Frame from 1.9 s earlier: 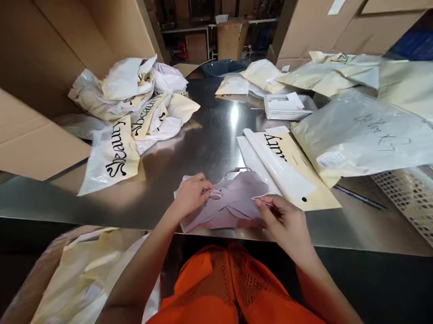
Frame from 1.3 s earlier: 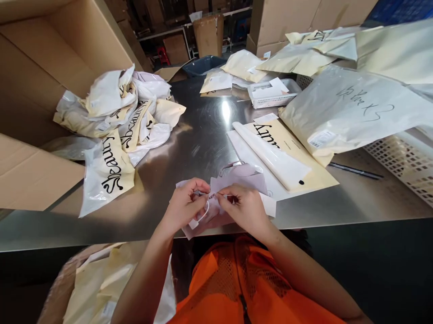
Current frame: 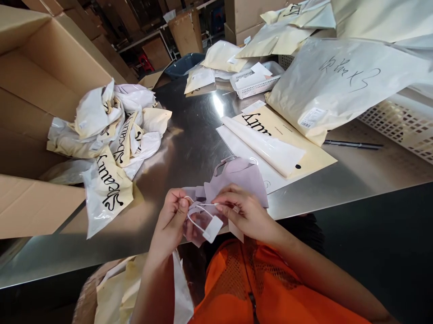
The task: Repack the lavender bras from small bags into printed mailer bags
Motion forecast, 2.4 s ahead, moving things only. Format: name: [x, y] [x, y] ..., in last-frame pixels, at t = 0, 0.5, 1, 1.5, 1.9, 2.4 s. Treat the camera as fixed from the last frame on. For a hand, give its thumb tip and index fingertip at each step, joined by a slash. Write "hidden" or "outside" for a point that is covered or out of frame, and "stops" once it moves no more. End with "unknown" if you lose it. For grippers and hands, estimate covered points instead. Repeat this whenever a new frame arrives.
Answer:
lavender bra: [227, 189] [226, 189] [224, 187] [224, 187] [224, 187] [213, 199]
white hang tag with string: [236, 230] [216, 228] [214, 211] [215, 213] hidden hidden
left hand: [185, 198]/[188, 201] [189, 200]/[190, 203] [205, 213]/[203, 201] [211, 212]/[210, 216] [218, 227]/[201, 228] [188, 220]/[184, 226]
right hand: [218, 205]/[212, 205] [215, 217]/[215, 221] [219, 209]/[218, 206] [218, 212]/[217, 209] [216, 227]/[214, 228] [236, 169]/[229, 165]

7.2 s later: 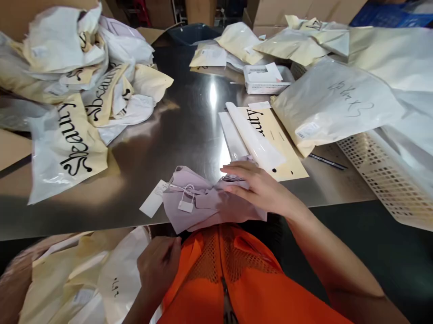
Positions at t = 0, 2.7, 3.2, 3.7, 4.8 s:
lavender bra: [210, 200] hidden hidden [255, 201] [280, 185]
printed Sbeauty mailer bag: [265, 140] [250, 128] [192, 157] hidden [224, 168]
left hand: [179, 239]/[181, 245] [239, 113]/[232, 121] [203, 160]/[205, 165] unknown

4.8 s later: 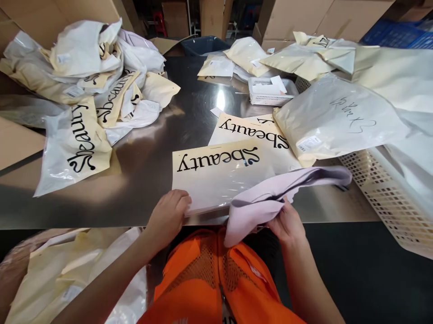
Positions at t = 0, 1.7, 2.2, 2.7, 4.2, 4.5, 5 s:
lavender bra: [274, 198] hidden [237, 234] [244, 240] [258, 198] [247, 194] [249, 205]
printed Sbeauty mailer bag: [220, 176] [225, 159] [244, 164] [234, 168] [247, 171] stops
left hand: [180, 207]/[190, 203] [196, 187]/[205, 167] [201, 198]/[204, 176] [204, 210]/[224, 201] [211, 213]/[236, 200] [211, 202]/[234, 185] [211, 218]/[241, 209]

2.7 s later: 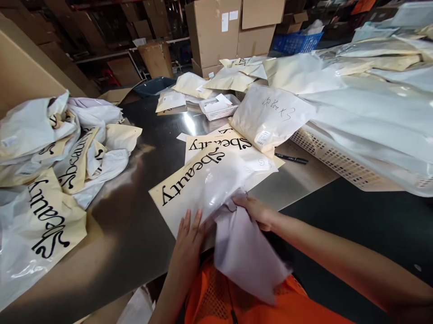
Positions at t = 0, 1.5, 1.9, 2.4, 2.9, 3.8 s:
lavender bra: [244, 248] [237, 202] [226, 203] [232, 212] hidden hidden
printed Sbeauty mailer bag: [210, 183] [220, 182] [217, 181] [219, 182] [215, 181] [204, 193]
left hand: [198, 236]/[210, 218] [204, 236]/[217, 213] [199, 226]/[210, 200] [206, 241]/[226, 219] [190, 241]/[206, 222] [218, 211]/[224, 234]
right hand: [231, 200]/[227, 201] [215, 201]/[213, 199] [252, 240]/[252, 225] [225, 210]/[226, 210] unknown

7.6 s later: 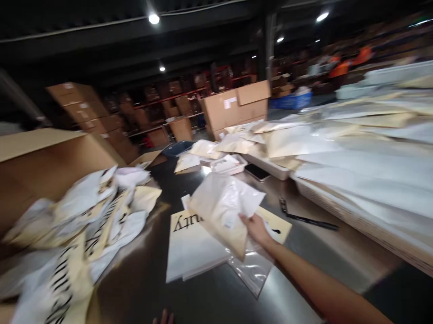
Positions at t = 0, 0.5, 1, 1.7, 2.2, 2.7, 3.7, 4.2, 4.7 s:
stuffed bag with handwriting: [225, 209] [231, 200] [239, 190] [237, 195] stops
small cream and clear bag: [54, 283] [54, 283] outside outside outside outside [195, 302] [175, 312] outside
lavender bra: hidden hidden hidden hidden hidden hidden outside [206, 303] [223, 257]

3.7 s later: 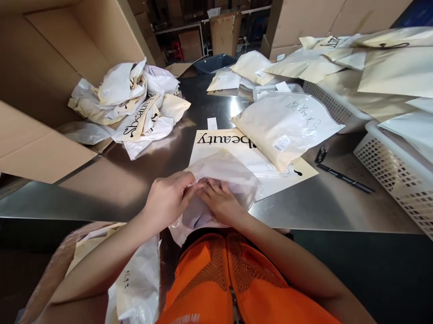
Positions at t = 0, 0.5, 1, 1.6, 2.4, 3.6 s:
small cream and clear bag: [216, 184] [200, 183] [180, 186] [121, 192] stops
lavender bra: [202, 209] [226, 188] [252, 166] [225, 179] [233, 186] [237, 180]
clear plastic bra insert: hidden hidden hidden [222, 163] [238, 171] [160, 199]
left hand: [200, 184]/[189, 192] [180, 172]/[178, 177] [164, 205]/[178, 192] [167, 181]/[170, 180] [219, 179]/[217, 168] unknown

